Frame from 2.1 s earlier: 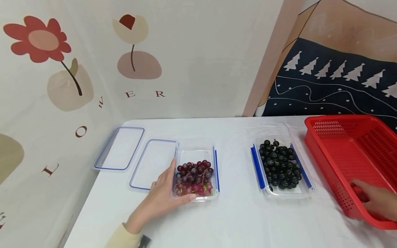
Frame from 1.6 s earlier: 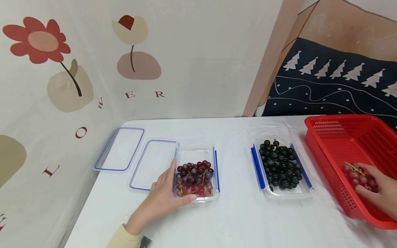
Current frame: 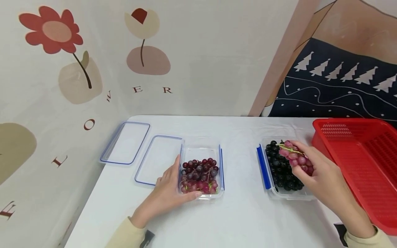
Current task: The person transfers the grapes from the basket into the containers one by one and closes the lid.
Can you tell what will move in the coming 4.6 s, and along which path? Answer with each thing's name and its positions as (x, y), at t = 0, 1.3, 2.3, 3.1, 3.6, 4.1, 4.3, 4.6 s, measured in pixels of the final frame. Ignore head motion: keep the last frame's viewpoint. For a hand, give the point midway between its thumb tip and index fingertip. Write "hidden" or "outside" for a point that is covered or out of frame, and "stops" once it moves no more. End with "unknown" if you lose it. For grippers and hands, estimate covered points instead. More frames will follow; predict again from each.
small bunch of red grapes: (296, 156) (251, 142) (209, 146) (193, 148) (190, 148) (191, 151) stops
right hand: (288, 155) (245, 141) (207, 144) (192, 147) (189, 146) (190, 150) stops

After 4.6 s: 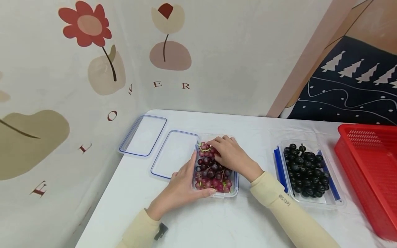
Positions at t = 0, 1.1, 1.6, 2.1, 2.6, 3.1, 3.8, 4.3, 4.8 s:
small bunch of red grapes: (207, 150) (204, 152) (217, 154) stops
right hand: (205, 150) (198, 151) (202, 153) (204, 164) (210, 171) (213, 171) (218, 170) stops

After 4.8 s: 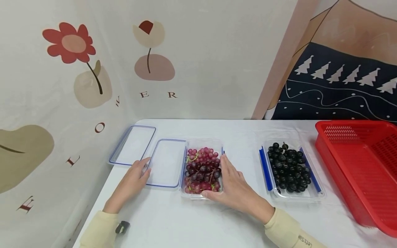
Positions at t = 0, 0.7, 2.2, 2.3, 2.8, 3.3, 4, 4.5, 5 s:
clear lid with blue rim: (166, 163) (164, 163) (156, 162) (157, 161) (164, 159) (173, 158) (189, 158) (194, 158) (197, 157)
left hand: (143, 166) (138, 167) (130, 162) (131, 161) (137, 158) (147, 157) (163, 156) (168, 155) (172, 154)
right hand: (207, 173) (208, 173) (209, 168) (210, 167) (213, 162) (213, 160) (213, 157) stops

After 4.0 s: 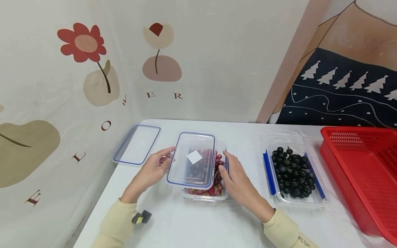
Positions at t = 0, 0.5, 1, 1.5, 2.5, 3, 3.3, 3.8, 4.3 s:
clear lid with blue rim: (193, 158) (198, 159) (201, 158) (205, 155) (209, 145) (210, 140) (209, 142) (206, 150) (207, 157)
left hand: (167, 155) (173, 155) (176, 154) (180, 152) (180, 149) (178, 147) (178, 147) (177, 151) (180, 153)
right hand: (217, 158) (217, 156) (217, 156) (222, 153) (230, 149) (226, 153) (226, 153) (227, 154) (224, 156)

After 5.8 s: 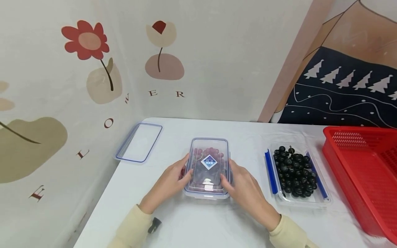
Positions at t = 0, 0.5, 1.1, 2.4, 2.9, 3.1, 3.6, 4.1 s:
left hand: (184, 163) (182, 162) (184, 164) (173, 153) (152, 143) (147, 140) (135, 132) (129, 133)

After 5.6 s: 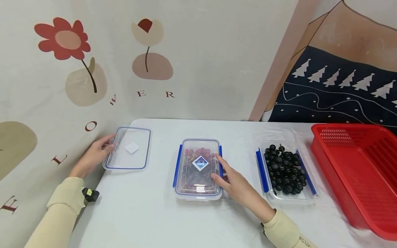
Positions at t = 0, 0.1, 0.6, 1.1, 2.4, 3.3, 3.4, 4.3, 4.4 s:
clear lid with blue rim: (129, 148) (129, 149) (130, 150) (142, 143) (172, 145) (195, 147) (197, 148) (215, 152) (217, 153)
left hand: (108, 140) (108, 141) (110, 144) (120, 138) (149, 136) (170, 138) (172, 139) (189, 142) (191, 143)
right hand: (209, 165) (209, 165) (209, 165) (210, 165) (205, 152) (209, 147) (212, 147) (231, 148) (233, 147)

